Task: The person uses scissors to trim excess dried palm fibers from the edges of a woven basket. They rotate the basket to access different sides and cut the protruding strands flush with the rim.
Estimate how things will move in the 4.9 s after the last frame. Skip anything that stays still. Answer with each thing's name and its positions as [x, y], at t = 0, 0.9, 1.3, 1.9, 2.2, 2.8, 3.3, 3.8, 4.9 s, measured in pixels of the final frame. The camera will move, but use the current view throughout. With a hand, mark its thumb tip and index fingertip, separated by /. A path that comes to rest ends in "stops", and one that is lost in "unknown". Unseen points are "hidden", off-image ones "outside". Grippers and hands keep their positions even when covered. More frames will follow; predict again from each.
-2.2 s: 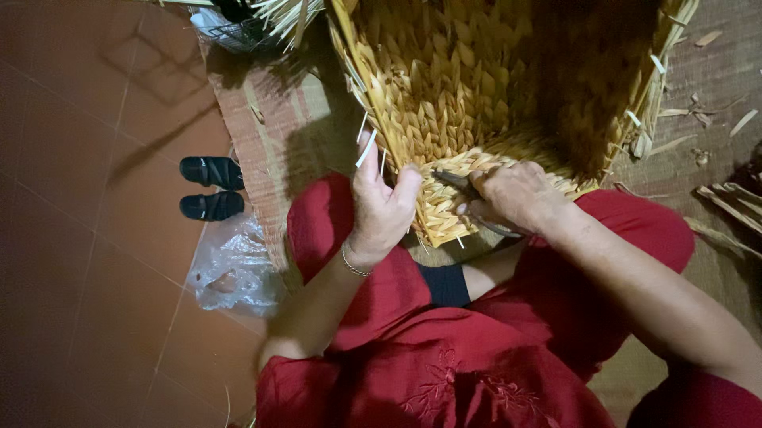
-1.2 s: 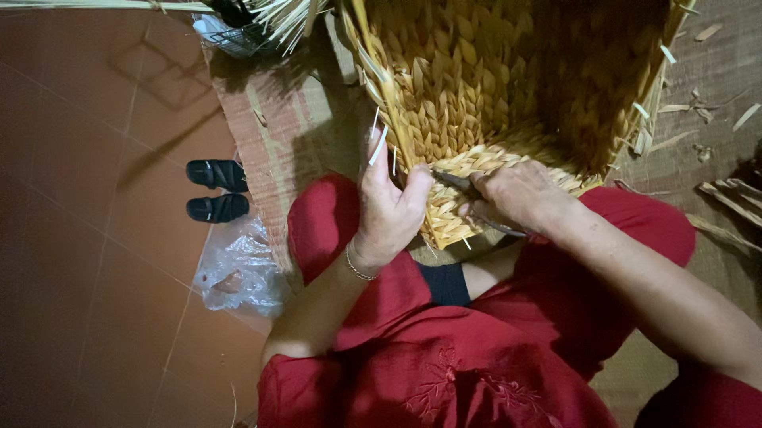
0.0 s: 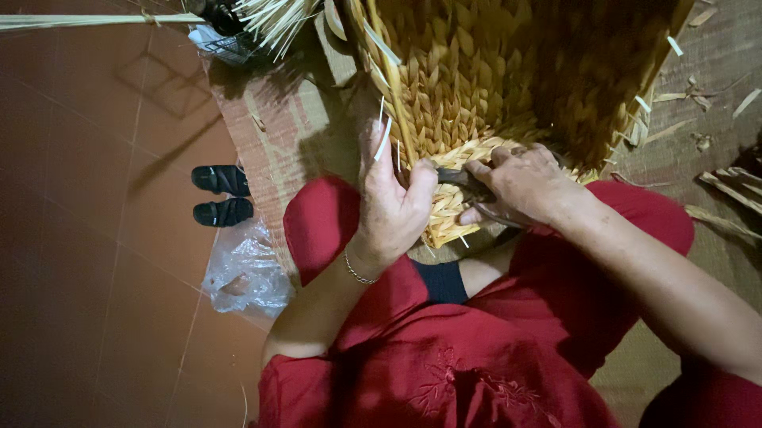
woven rectangular basket: [510, 86] [513, 83] [515, 85] [530, 79] [537, 76] [546, 68] [518, 52] [545, 43] [608, 27]
large black metal scissors: [473, 185] [475, 193] [492, 179] [542, 154] [532, 153] [535, 152] [659, 110] [656, 166] [579, 150]
left hand: [419, 160]/[403, 105] [429, 158]/[391, 99] [429, 161]/[394, 98] [455, 167]/[416, 100] [468, 160]/[421, 75] [467, 162]/[431, 83] [468, 118]/[418, 23] [482, 134]/[438, 50] [571, 158]/[555, 53]
right hand: [463, 226]/[471, 164] [462, 227]/[479, 173] [477, 192]/[481, 161] [555, 172]/[556, 146] [526, 169]/[536, 151] [533, 167]/[543, 149] [617, 110]/[657, 97] [639, 181]/[688, 120] [559, 168]/[605, 156]

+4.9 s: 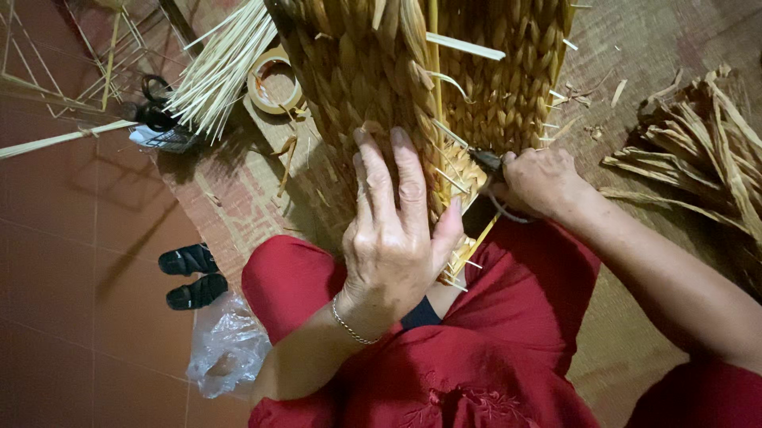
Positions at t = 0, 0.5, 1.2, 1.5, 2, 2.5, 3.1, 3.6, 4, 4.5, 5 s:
large black metal scissors: [497, 170] [497, 170] [497, 185] [577, 141] [524, 144] [523, 138] [526, 148] [523, 144] [521, 136] [514, 140] [515, 147]
right hand: [484, 190]/[520, 170] [489, 191]/[517, 170] [483, 195]/[490, 174] [549, 152]/[545, 137] [527, 125]/[527, 174] [525, 121]/[528, 171] [513, 141]/[520, 171] [524, 119]/[530, 182] [521, 116]/[526, 170] [513, 112]/[514, 175] [499, 140]/[492, 159]

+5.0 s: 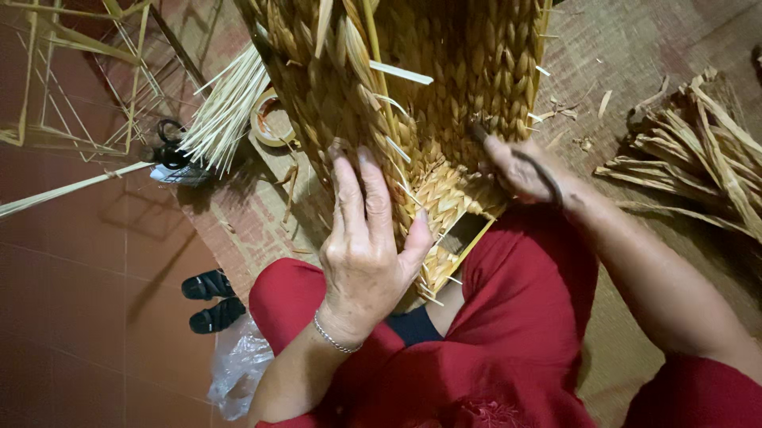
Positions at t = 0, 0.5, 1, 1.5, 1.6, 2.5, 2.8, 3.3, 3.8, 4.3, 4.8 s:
woven rectangular basket: [405, 115] [401, 117] [384, 136] [397, 141] [392, 140] [386, 144] [387, 145] [380, 148] [383, 148] stops
large black metal scissors: [507, 156] [569, 143] [563, 143] [458, 194] [446, 200] [453, 209] [437, 202] [454, 197] [434, 218] [447, 203] [446, 199]
left hand: [420, 211]/[363, 153] [408, 203]/[345, 142] [343, 222]/[302, 182] [364, 240]/[319, 207] [365, 241]/[320, 209] [363, 240]/[319, 208] [366, 239]/[322, 206] [366, 237]/[324, 202] [369, 238]/[319, 198] [370, 241]/[316, 196] [369, 242]/[324, 200]
right hand: [489, 150]/[486, 168] [559, 151]/[546, 137] [541, 150]/[546, 127] [456, 213]/[461, 190] [445, 212]/[450, 194] [449, 231]/[447, 193] [438, 218]/[436, 191] [454, 212]/[468, 197] [436, 231]/[424, 209] [440, 211]/[456, 199] [443, 233]/[451, 190]

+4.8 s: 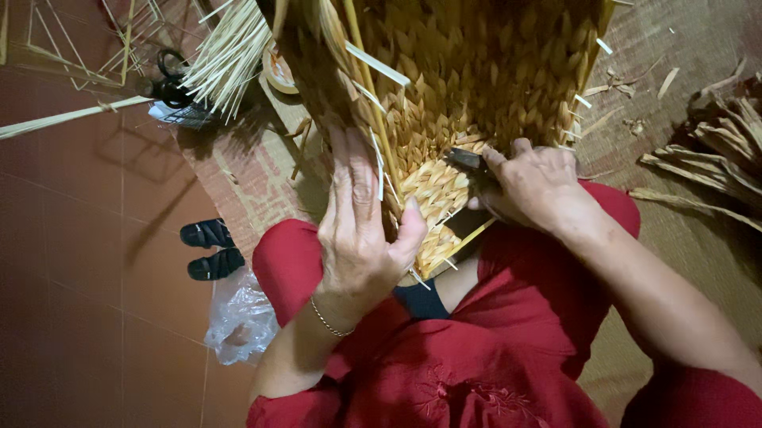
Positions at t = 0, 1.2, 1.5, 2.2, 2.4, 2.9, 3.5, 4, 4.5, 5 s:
woven rectangular basket: [446, 99] [447, 101] [444, 100] [444, 103] [449, 105] [440, 105] [403, 107] [366, 128] [407, 145] [416, 134]
large black metal scissors: [482, 166] [469, 179] [471, 180] [477, 173] [469, 173] [476, 176] [619, 148] [540, 158] [576, 159] [399, 180]
left hand: [406, 204]/[367, 151] [406, 200]/[363, 143] [406, 202]/[364, 152] [407, 207]/[362, 153] [403, 206]/[363, 149] [397, 210]/[351, 167] [345, 207]/[286, 161] [320, 197]/[277, 158] [349, 203]/[324, 170] [279, 187]/[285, 195]
right hand: [474, 203]/[488, 157] [465, 195]/[481, 169] [465, 200]/[482, 172] [461, 211]/[485, 164] [459, 203]/[478, 163] [471, 195]/[484, 167] [587, 162]/[607, 145] [519, 169]/[542, 147] [560, 175]/[584, 147] [382, 186]/[391, 164]

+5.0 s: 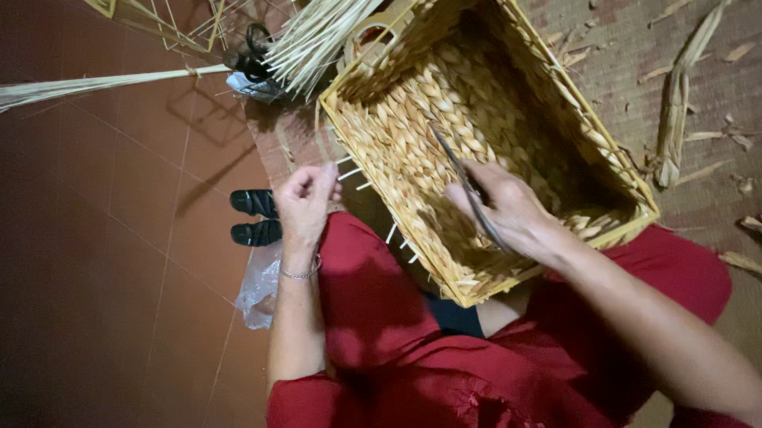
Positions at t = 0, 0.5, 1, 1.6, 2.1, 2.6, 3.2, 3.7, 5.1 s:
woven rectangular basket: [482, 143] [482, 143] [482, 143] [482, 143] [482, 143] [482, 143] [493, 165] [504, 158] [489, 124]
large black metal scissors: [466, 184] [434, 194] [436, 194] [420, 170] [414, 170] [529, 177] [661, 195] [702, 245] [653, 219]
left hand: [330, 170]/[334, 178] [386, 131]/[388, 129] [396, 139]/[402, 143] [399, 127]/[394, 120] [410, 122]/[403, 118] [314, 88]/[314, 72] [333, 121]/[343, 114] [330, 99]/[334, 75] [317, 96]/[323, 92]
right hand: [449, 190]/[457, 164] [411, 185]/[436, 204] [416, 191]/[440, 205] [401, 169]/[420, 179] [396, 167]/[411, 181] [511, 178]/[511, 168] [675, 193]/[626, 182] [686, 251]/[666, 225] [657, 204]/[620, 197]

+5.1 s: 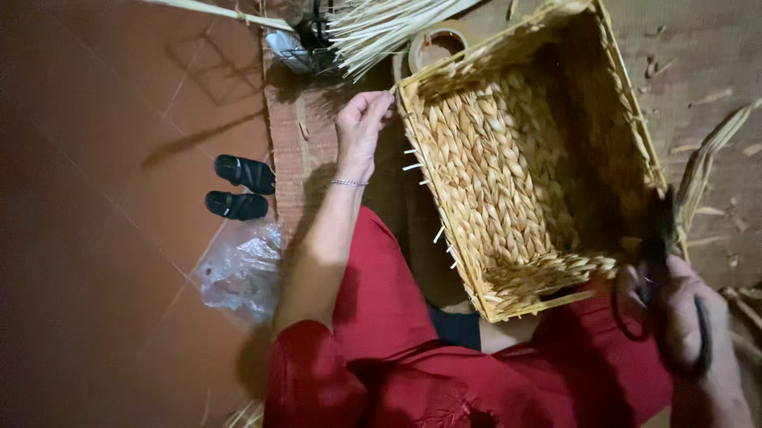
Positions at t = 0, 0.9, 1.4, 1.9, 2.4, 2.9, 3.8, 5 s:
woven rectangular basket: [533, 164] [533, 164] [533, 164] [533, 164] [536, 108] [574, 111] [558, 101] [703, 105]
large black metal scissors: [658, 273] [422, 140] [412, 135] [701, 180] [748, 135] [737, 194] [629, 226] [739, 335]
left hand: [386, 98]/[390, 98] [392, 87]/[395, 97] [389, 91]/[389, 101] [383, 109]/[401, 122] [456, 174]/[469, 163] [460, 170]/[457, 154] [495, 174]/[466, 130] [701, 217]/[708, 208]
right hand: [666, 260]/[632, 251] [420, 73]/[399, 135] [390, 81]/[403, 134] [710, 171]/[692, 196] [732, 126]/[739, 113] [717, 184]/[720, 177] [624, 215]/[607, 212] outside/[703, 290]

